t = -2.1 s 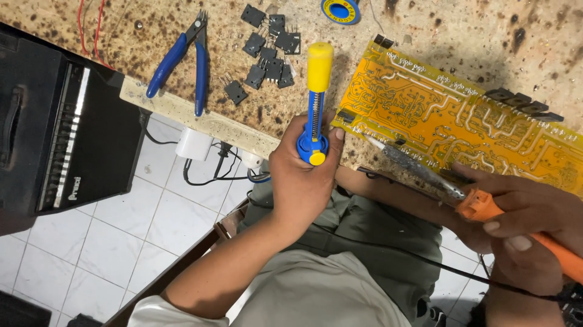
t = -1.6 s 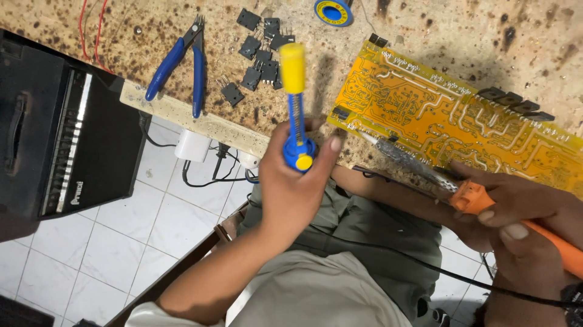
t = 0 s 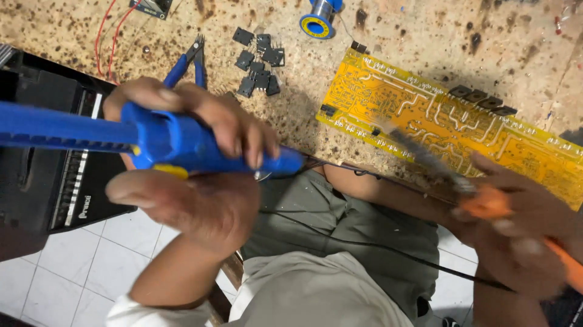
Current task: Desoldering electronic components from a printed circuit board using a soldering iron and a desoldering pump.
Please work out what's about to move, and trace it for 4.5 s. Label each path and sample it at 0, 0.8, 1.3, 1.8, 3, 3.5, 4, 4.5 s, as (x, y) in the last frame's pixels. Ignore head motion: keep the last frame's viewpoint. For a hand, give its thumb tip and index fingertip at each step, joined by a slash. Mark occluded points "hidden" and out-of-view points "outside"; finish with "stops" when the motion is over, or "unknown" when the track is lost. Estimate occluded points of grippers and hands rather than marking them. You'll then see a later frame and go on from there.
blue and yellow desoldering pump: (150, 138) (368, 277) (369, 264) (295, 129) (299, 118) stops
orange-handled soldering iron: (486, 203) (465, 252) (464, 222) (464, 205) (437, 193) (433, 191) stops
left hand: (180, 182)/(193, 118) (374, 265)/(375, 255) (378, 255)/(382, 249) (316, 130)/(310, 114) (318, 124)/(312, 117) stops
right hand: (517, 242)/(494, 219) (423, 267)/(406, 226) unknown

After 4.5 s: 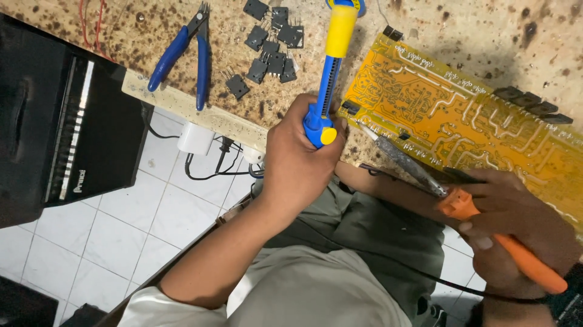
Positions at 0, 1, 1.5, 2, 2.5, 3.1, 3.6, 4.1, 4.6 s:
blue and yellow desoldering pump: (321, 116) (243, 183) (165, 247) (383, 293) (385, 306) (355, 268) (341, 180) (323, 125) (323, 122)
orange-handled soldering iron: (457, 203) (458, 202) (478, 206) (569, 279) (505, 307) (432, 258) (567, 266) (461, 231) (457, 227)
left hand: (343, 124)/(335, 116) (256, 256)/(247, 153) (163, 301)/(182, 192) (365, 310)/(408, 263) (367, 291)/(369, 285) (390, 282)/(382, 282) (347, 200)/(351, 169) (345, 125)/(338, 112) (346, 122)/(333, 118)
right hand: (476, 230)/(463, 229) (479, 230)/(467, 227) (503, 246)/(492, 238) outside/(531, 287) outside/(470, 287) (428, 259)/(411, 242) (522, 233)/(563, 235) (465, 251)/(512, 183) (468, 245)/(470, 225)

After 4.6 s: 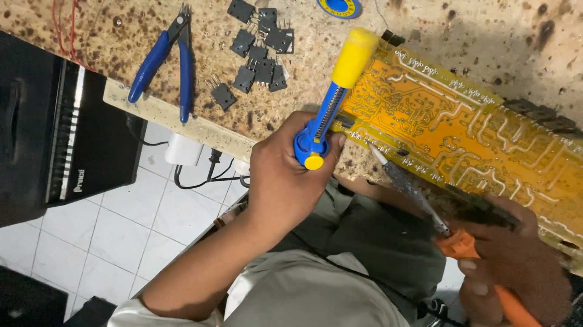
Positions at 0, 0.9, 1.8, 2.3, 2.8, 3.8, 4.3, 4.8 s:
blue and yellow desoldering pump: (314, 138) (316, 137) (216, 189) (208, 163) (233, 142) outside (388, 308) (236, 224)
orange-handled soldering iron: (457, 245) (459, 239) (469, 237) (465, 236) (466, 234) outside (490, 279) hidden
left hand: (339, 138)/(325, 135) (340, 138)/(324, 140) (269, 205)/(256, 147) (169, 266)/(232, 121) (231, 219)/(265, 109) (357, 310)/(363, 306) outside (313, 231)/(307, 214)
right hand: (469, 267)/(472, 244) (464, 260)/(488, 191) (485, 267)/(483, 208) (487, 277)/(466, 258) (491, 274)/(472, 258) outside/(531, 299) (479, 323)/(440, 272) outside/(462, 312)

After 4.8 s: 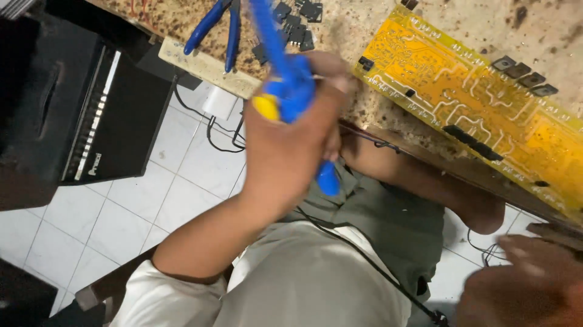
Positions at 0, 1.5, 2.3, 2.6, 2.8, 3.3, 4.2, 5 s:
blue and yellow desoldering pump: (290, 84) (259, 104) (243, 120) (245, 119) (246, 112) (301, 91) (337, 79) (334, 80)
orange-handled soldering iron: hidden (418, 207) (420, 217) (428, 224) (452, 235) (476, 199) (463, 191) (458, 197)
left hand: (345, 89)/(341, 77) (278, 81)/(270, 93) (264, 98)/(260, 105) (266, 99)/(263, 104) (272, 94)/(269, 94) (333, 82)/(330, 68) (355, 71)/(355, 65) (354, 72)/(354, 58)
right hand: (446, 293)/(456, 242) (371, 230)/(405, 239) (371, 239)/(399, 243) (372, 240)/(408, 248) (392, 243)/(433, 264) (491, 217)/(487, 218) (474, 211)/(468, 201) (455, 226)/(458, 228)

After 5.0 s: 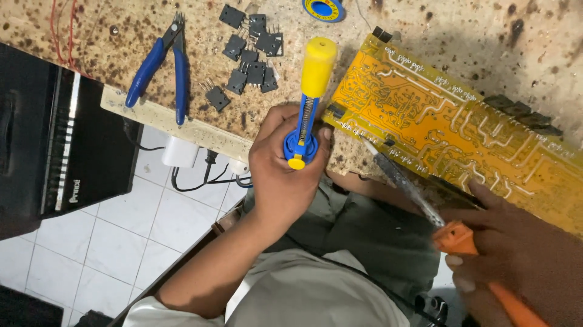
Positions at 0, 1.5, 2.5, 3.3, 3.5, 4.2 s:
blue and yellow desoldering pump: (302, 138) (268, 95) (360, 303) (362, 232) (283, 156) (308, 131)
orange-handled soldering iron: (454, 238) (469, 224) outside (555, 279) (466, 258) (432, 246)
left hand: (326, 128)/(324, 111) (263, 160)/(294, 61) (339, 306)/(346, 281) (354, 248)/(365, 223) (319, 152)/(309, 146) (329, 129)/(319, 120)
right hand: (451, 273)/(454, 272) (490, 250)/(472, 243) outside/(513, 311) (529, 236)/(541, 256) (488, 299)/(460, 268) (444, 279)/(419, 263)

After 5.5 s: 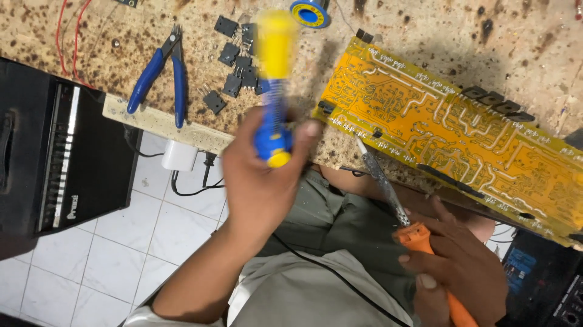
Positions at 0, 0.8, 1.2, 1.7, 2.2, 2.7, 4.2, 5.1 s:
blue and yellow desoldering pump: (274, 136) (242, 87) (273, 99) (341, 247) (369, 307) (371, 277) (309, 141) (307, 140)
orange-handled soldering iron: (414, 237) (413, 234) (416, 235) (439, 268) (466, 305) (484, 268) (407, 235) (419, 234)
left hand: (311, 125)/(296, 122) (231, 148)/(261, 58) (296, 129)/(288, 71) (350, 282)/(367, 221) (346, 290)/(351, 279) (398, 288)/(397, 301) (330, 143)/(317, 108) (328, 139)/(324, 108)
right hand: (425, 265)/(405, 261) (433, 267)/(404, 262) (435, 266)/(406, 258) (556, 285)/(550, 261) outside (470, 299)/(454, 256) (419, 269)/(396, 255) (437, 270)/(411, 255)

